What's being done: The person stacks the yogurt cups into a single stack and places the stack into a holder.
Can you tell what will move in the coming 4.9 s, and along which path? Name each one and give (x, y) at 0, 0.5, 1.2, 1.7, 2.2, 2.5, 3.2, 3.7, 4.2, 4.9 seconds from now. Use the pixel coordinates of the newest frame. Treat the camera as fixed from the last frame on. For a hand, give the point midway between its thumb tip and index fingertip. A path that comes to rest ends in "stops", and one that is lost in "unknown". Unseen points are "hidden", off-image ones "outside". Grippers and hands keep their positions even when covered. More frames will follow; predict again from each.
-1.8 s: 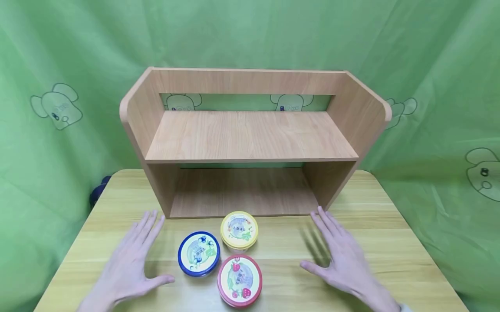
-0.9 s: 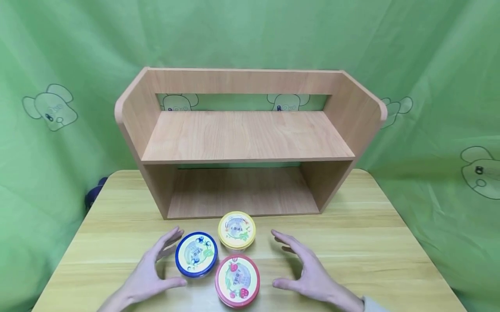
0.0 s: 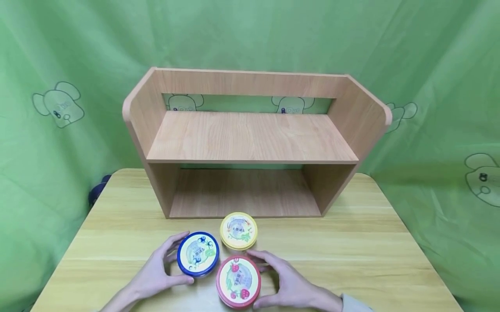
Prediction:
yogurt cup with blue lid: (198, 256) (199, 255) (199, 255) (199, 255) (198, 256) (197, 255) (194, 259) (195, 263) (196, 266) (196, 268)
yogurt cup with red lid: (238, 283) (239, 282) (240, 282) (243, 278) (240, 261) (234, 251) (216, 239) (209, 237) (204, 238) (198, 241)
right hand: (262, 275) (258, 277) (258, 277) (262, 273) (259, 257) (253, 246) (235, 233) (228, 230) (223, 231) (216, 235)

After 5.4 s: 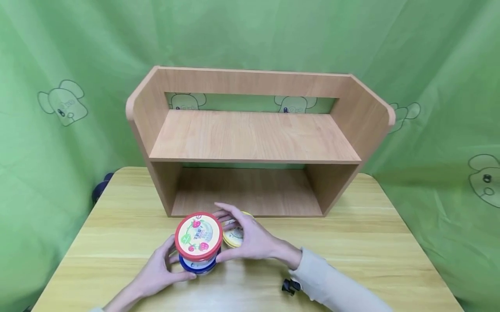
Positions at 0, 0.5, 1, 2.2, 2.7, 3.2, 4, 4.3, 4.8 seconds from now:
yogurt cup with yellow lid: (236, 233) (236, 233) (236, 233) (241, 233) (242, 232) (240, 233) (246, 230) (249, 227) (250, 224)
right hand: (228, 228) (251, 222) (259, 219) (259, 230) (258, 229) (257, 229) (263, 225) (266, 222) (267, 218)

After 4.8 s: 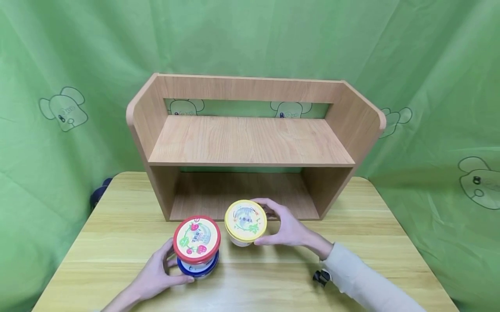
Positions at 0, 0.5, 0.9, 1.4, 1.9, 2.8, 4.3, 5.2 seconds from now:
yogurt cup with yellow lid: (245, 223) (247, 215) (245, 209) (239, 205) (232, 206) (211, 215) (197, 221) (197, 221)
right hand: (264, 221) (266, 214) (265, 207) (259, 204) (252, 204) (234, 210) (217, 213) (222, 212)

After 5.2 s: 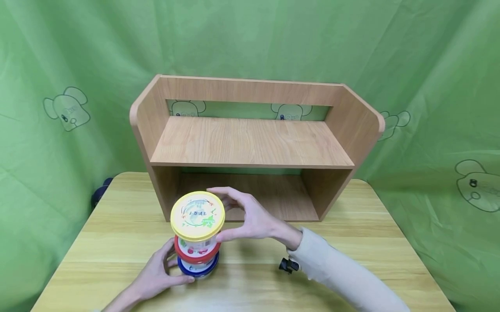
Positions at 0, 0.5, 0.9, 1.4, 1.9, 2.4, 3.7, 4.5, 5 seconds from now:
yogurt cup with blue lid: (198, 270) (198, 270) (198, 270) (198, 270) (198, 270) (198, 270) (198, 269) (201, 264) (203, 253)
yogurt cup with red lid: (198, 254) (198, 254) (198, 254) (198, 254) (198, 254) (198, 254) (198, 254) (206, 245) (209, 233)
yogurt cup with yellow lid: (198, 221) (197, 221) (197, 221) (197, 221) (197, 221) (197, 221) (197, 221) (199, 213) (202, 199)
left hand: (205, 254) (205, 254) (205, 253) (205, 253) (205, 252) (206, 251) (206, 252) (209, 246) (211, 237)
right hand: (223, 211) (245, 208) (274, 194) (326, 166) (381, 140) (401, 130) (388, 124) stops

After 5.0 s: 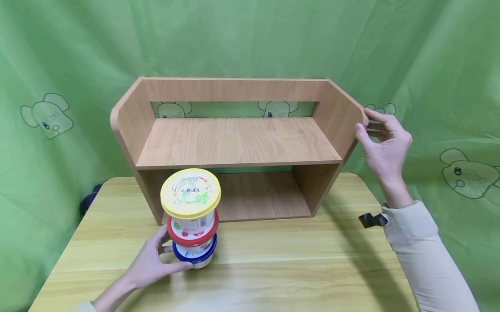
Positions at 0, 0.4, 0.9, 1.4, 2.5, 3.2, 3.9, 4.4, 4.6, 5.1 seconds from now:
yogurt cup with blue lid: (195, 255) (195, 244) (194, 227) (193, 213) (203, 179) (207, 156) (209, 147) (208, 144) stops
yogurt cup with red lid: (193, 236) (193, 224) (190, 207) (189, 189) (200, 146) (205, 120) (208, 111) (207, 106) stops
yogurt cup with yellow lid: (191, 201) (191, 188) (188, 166) (186, 142) (197, 84) (203, 57) (207, 56) stops
left hand: (202, 238) (201, 228) (199, 214) (198, 198) (207, 158) (211, 140) (212, 130) stops

